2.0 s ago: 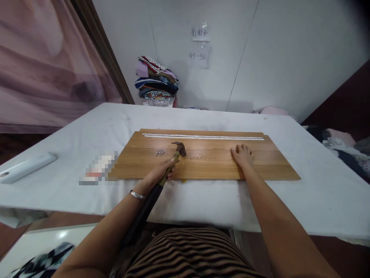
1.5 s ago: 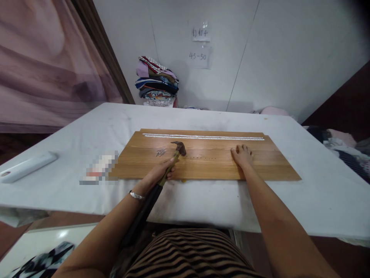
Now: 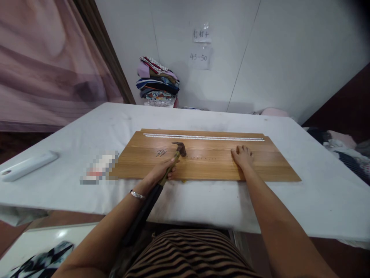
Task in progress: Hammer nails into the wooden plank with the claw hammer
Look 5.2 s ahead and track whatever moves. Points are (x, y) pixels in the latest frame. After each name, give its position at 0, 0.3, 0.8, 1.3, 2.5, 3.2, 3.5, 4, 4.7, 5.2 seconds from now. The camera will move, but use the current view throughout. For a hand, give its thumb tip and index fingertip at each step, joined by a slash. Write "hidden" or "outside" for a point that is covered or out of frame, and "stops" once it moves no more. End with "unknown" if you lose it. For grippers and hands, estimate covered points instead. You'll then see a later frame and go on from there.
claw hammer with black grip: (157, 189) (158, 189) (158, 189) (157, 189) (158, 189) (158, 190) (158, 188) (159, 188) (160, 187) (185, 185)
right hand: (233, 149)/(235, 150) (233, 149)/(236, 150) (233, 150)/(236, 150) (233, 150)/(236, 150) (233, 150)/(235, 150) (233, 149)/(235, 150) (234, 149)/(235, 150) (234, 150)/(235, 150) (234, 150)/(235, 151) (222, 147)/(221, 150)

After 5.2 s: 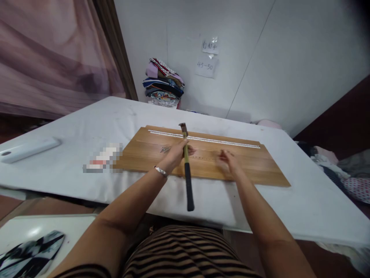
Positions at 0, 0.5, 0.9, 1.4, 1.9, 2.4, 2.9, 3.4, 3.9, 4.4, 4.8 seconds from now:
claw hammer with black grip: (188, 180) (214, 179) (205, 184) stops
right hand: (223, 150)/(221, 152) (199, 160)/(204, 162) (190, 167)/(195, 168) (188, 165)/(192, 166) stops

